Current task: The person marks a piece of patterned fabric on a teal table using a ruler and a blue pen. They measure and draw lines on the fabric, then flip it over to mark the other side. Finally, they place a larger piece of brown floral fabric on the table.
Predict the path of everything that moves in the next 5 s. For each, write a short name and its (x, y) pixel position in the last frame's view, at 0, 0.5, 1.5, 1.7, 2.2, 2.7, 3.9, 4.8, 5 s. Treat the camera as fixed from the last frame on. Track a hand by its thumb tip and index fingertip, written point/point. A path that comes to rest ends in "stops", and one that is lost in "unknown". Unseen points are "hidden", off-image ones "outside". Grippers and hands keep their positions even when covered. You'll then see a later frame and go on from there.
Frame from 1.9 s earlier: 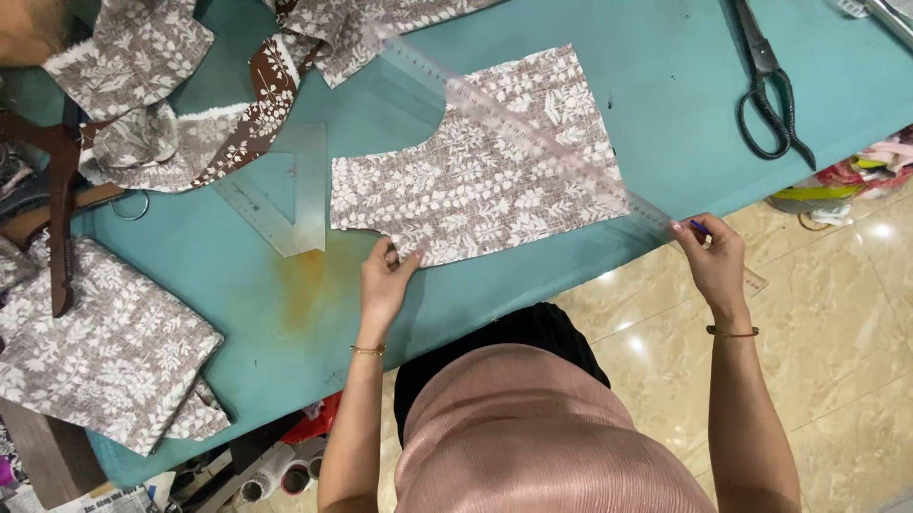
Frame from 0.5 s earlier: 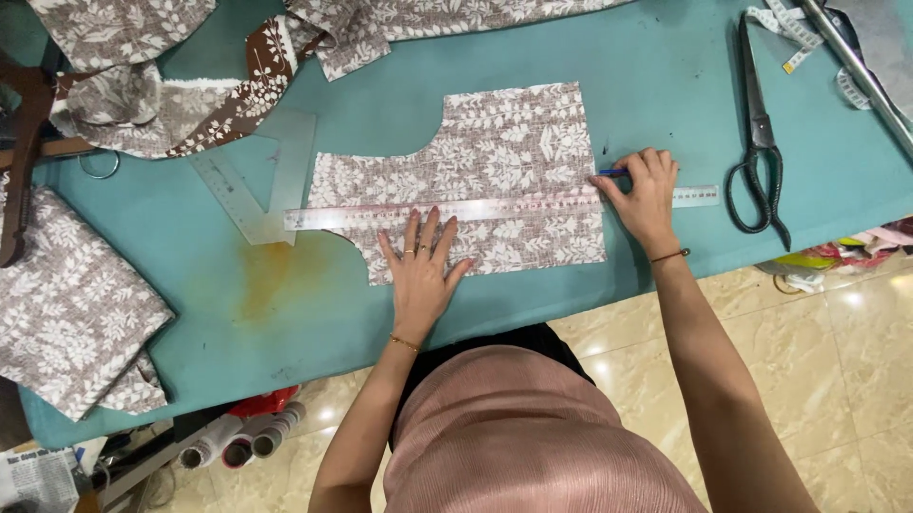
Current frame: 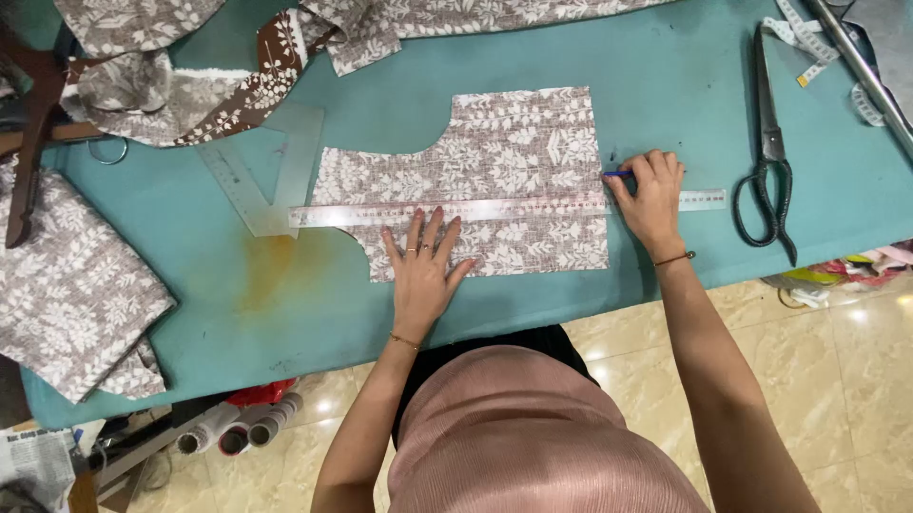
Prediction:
cut floral fabric bodice piece: (482, 188) (479, 189) (471, 182) (473, 184) (506, 207) (506, 207) (513, 197) stops
long clear straight ruler: (508, 209) (509, 209) (505, 207) (506, 210) (521, 214) (563, 234) (517, 292) (594, 285) (583, 270)
blue pen: (619, 174) (604, 168) (522, 189) (610, 189) (628, 206) (617, 206) (542, 347) (593, 354) (592, 342)
left hand: (475, 262)/(456, 222) (474, 261)/(456, 220) (516, 256)/(499, 211) (518, 256)/(499, 209) (510, 233)/(492, 205) (545, 241)/(526, 235) (499, 253)/(482, 199) (413, 196)/(379, 148) (407, 194)/(381, 160)
right hand: (607, 179)/(624, 173) (600, 162)/(595, 162) (524, 186)/(519, 191) (608, 186)/(604, 191) (633, 210)/(627, 197) (591, 225)/(586, 215) (521, 347)/(542, 313) (574, 341)/(608, 317) (571, 331)/(603, 304)

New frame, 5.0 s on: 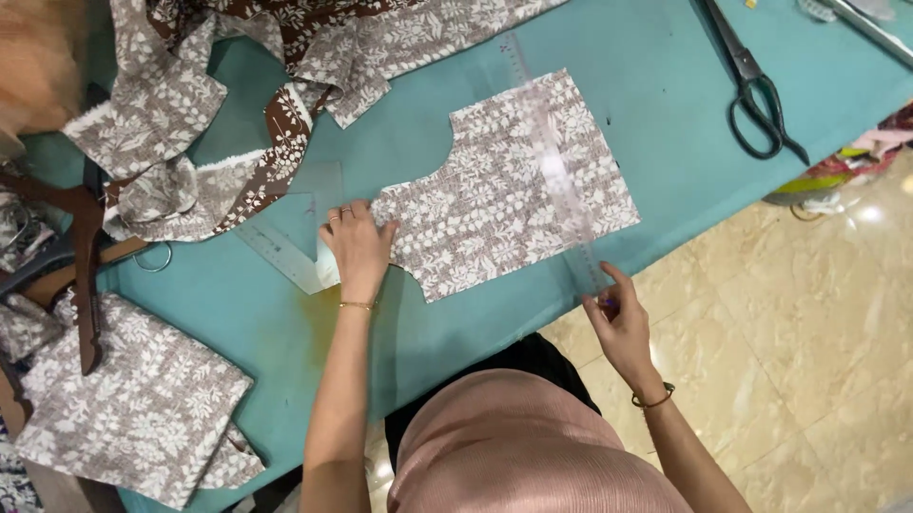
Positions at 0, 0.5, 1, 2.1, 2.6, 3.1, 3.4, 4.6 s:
cut floral fabric bodice piece: (492, 192) (539, 185) (572, 186) (549, 204) (541, 206) (570, 244) (555, 226) (517, 189)
long clear straight ruler: (578, 239) (647, 231) (683, 288) (685, 210) (682, 126) hidden hidden (648, 92)
blue pen: (608, 302) (655, 349) (703, 395) hidden (715, 177) hidden hidden hidden
left hand: (396, 223)/(363, 200) (551, 161)/(550, 162) (609, 114)/(601, 122) (496, 154)/(521, 134) (611, 205)/(600, 187) (532, 287)/(510, 270) (518, 263)/(490, 253) (435, 247)/(415, 252)
right hand: (585, 299)/(606, 264) (638, 290)/(662, 258) (679, 364)/(710, 340) (661, 267)/(670, 239) (684, 177)/(702, 156) (647, 112)/(656, 89) (599, 111)/(599, 88) (597, 167)/(613, 149)

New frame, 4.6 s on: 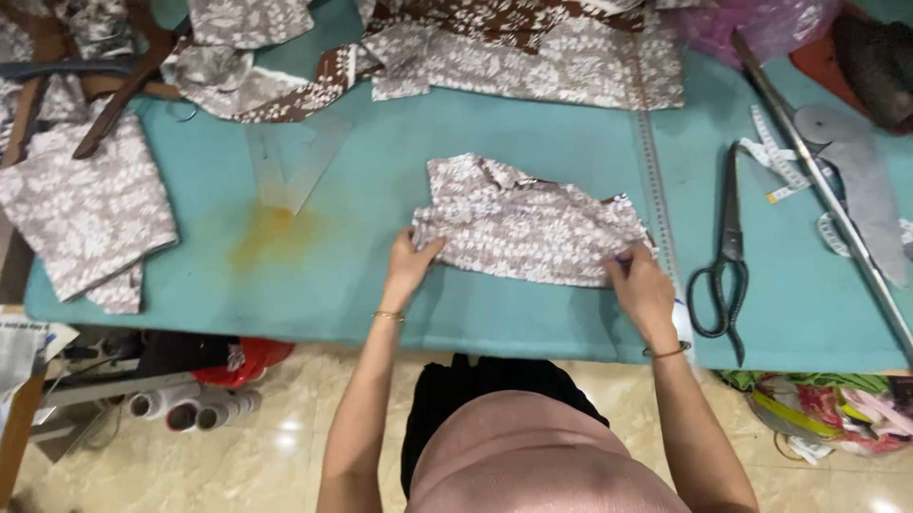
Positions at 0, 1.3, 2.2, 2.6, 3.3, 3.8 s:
cut floral fabric bodice piece: (528, 228) (547, 151) (531, 223) (540, 221) (532, 215) (529, 218)
long clear straight ruler: (662, 228) (662, 228) (662, 228) (681, 235) (537, 245) (521, 259)
blue pen: hidden (704, 189) (711, 313) (717, 307) (556, 350) hidden
left hand: (440, 238)/(423, 233) (430, 156)/(428, 157) (465, 267)/(460, 252) (497, 287)/(513, 250) (503, 271)/(512, 231) (509, 279)/(517, 240)
right hand: (607, 262)/(629, 258) (672, 178)/(681, 188) (686, 290)/(698, 295) (677, 272)/(704, 279) (547, 342)/(566, 327) (606, 290)/(633, 285)

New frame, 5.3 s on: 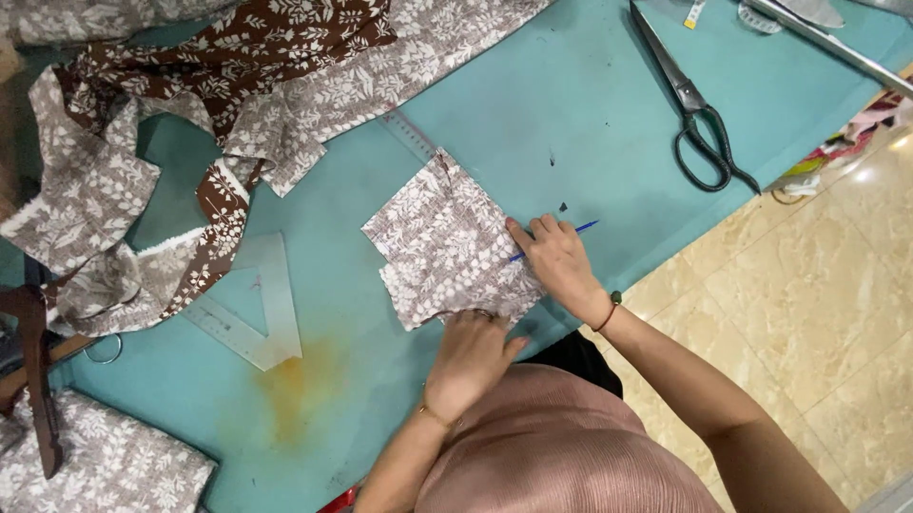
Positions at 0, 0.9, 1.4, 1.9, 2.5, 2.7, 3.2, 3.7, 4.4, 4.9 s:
cut floral fabric bodice piece: (456, 249) (455, 250) (455, 249) (455, 250) (456, 248) (455, 249) (457, 253) (472, 240) (437, 206) (459, 198)
long clear straight ruler: (525, 249) (525, 249) (525, 249) (525, 249) (525, 249) (525, 249) (524, 251) (548, 246) (636, 232) (564, 237)
blue pen: (553, 241) (554, 183) (544, 178) (545, 179) (548, 184) (612, 186) (599, 318) (616, 309) (679, 271) (638, 286)
left hand: (522, 325)/(507, 297) (516, 260)/(511, 228) (516, 258)/(511, 229) (517, 259)/(512, 229) (518, 260)/(513, 228) (517, 260)/(512, 228) (442, 245)/(404, 215) (445, 244)/(426, 233) (351, 237)/(342, 241) (347, 253)/(320, 237)
right hand: (530, 247)/(510, 217) (561, 170)/(539, 184) (532, 173)/(539, 185) (534, 175)/(540, 187) (540, 181)/(544, 192) (596, 189)/(588, 199) (586, 320)/(590, 325) (599, 307)/(597, 313) (658, 263)/(659, 277) (618, 287)/(623, 289)

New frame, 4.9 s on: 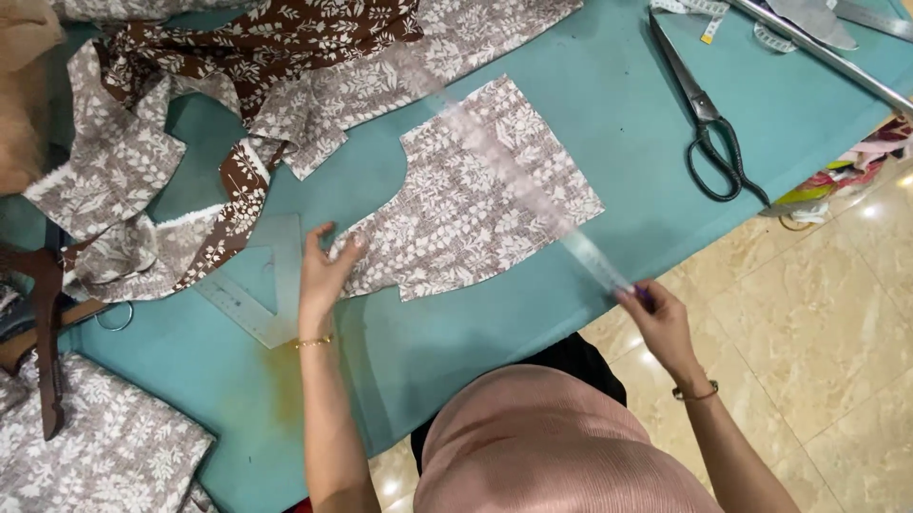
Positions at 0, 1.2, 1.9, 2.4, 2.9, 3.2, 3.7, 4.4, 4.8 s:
cut floral fabric bodice piece: (471, 197) (511, 216) (376, 288) (429, 294) (438, 295) (425, 318) (446, 338) (431, 252) (423, 263)
long clear straight ruler: (573, 239) (510, 167) (510, 167) (510, 167) (510, 167) (510, 167) (510, 167) (568, 131) (584, 138)
blue pen: (642, 295) (551, 291) (548, 355) (556, 236) (466, 223) (478, 287) (590, 193) (619, 176) (641, 174)
left hand: (357, 243)/(331, 225) (494, 275)/(503, 261) (297, 299)/(339, 230) (288, 329)/(325, 272) (361, 301)/(342, 279) (398, 368)/(396, 353) (316, 332)/(294, 311) (453, 292)/(423, 263) (396, 316)/(355, 299)
right hand: (623, 294)/(627, 297) (517, 280)/(501, 251) (525, 328)/(491, 347) (566, 237)/(539, 230) (467, 242)/(446, 211) (489, 301)/(468, 281) (569, 231)/(565, 214) (615, 179)/(625, 147) (637, 175)/(653, 172)

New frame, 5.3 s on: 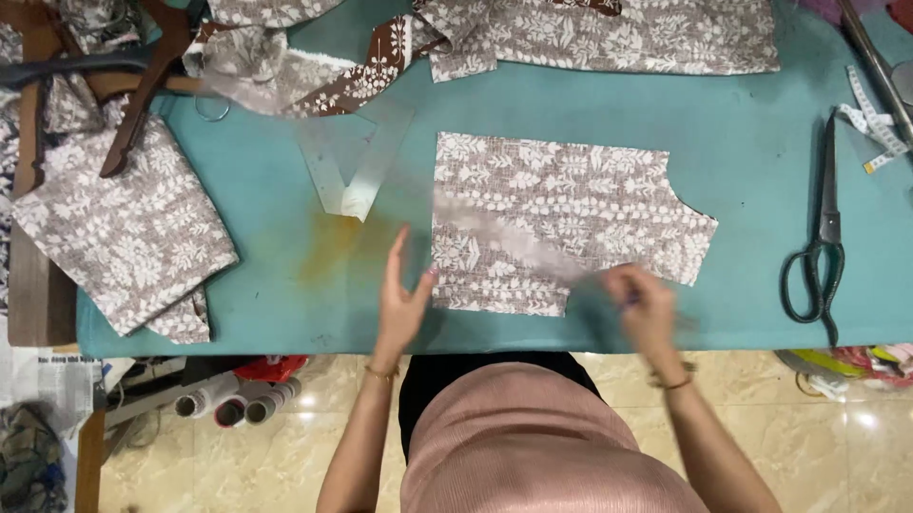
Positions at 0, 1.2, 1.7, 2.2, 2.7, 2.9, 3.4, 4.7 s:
long clear straight ruler: (456, 214) (450, 256) (457, 264) (463, 264) (463, 265) (461, 269) (238, 195) (368, 203)
blue pen: (628, 298) (530, 223) (504, 209) (497, 217) (495, 225) (510, 285) (483, 277) (566, 202)
left hand: (427, 267)/(408, 231) (451, 297)/(440, 264) (454, 297)/(443, 269) (460, 297)/(446, 269) (461, 298)/(447, 270) (455, 301)/(441, 269) (318, 223)/(316, 196) (308, 221)/(305, 220)
right hand: (613, 277)/(613, 277) (533, 220)/(515, 214) (503, 209)/(490, 205) (493, 219)/(482, 216) (489, 228)/(486, 241) (497, 289)/(489, 298) (466, 294)/(483, 293) (561, 196)/(559, 202)

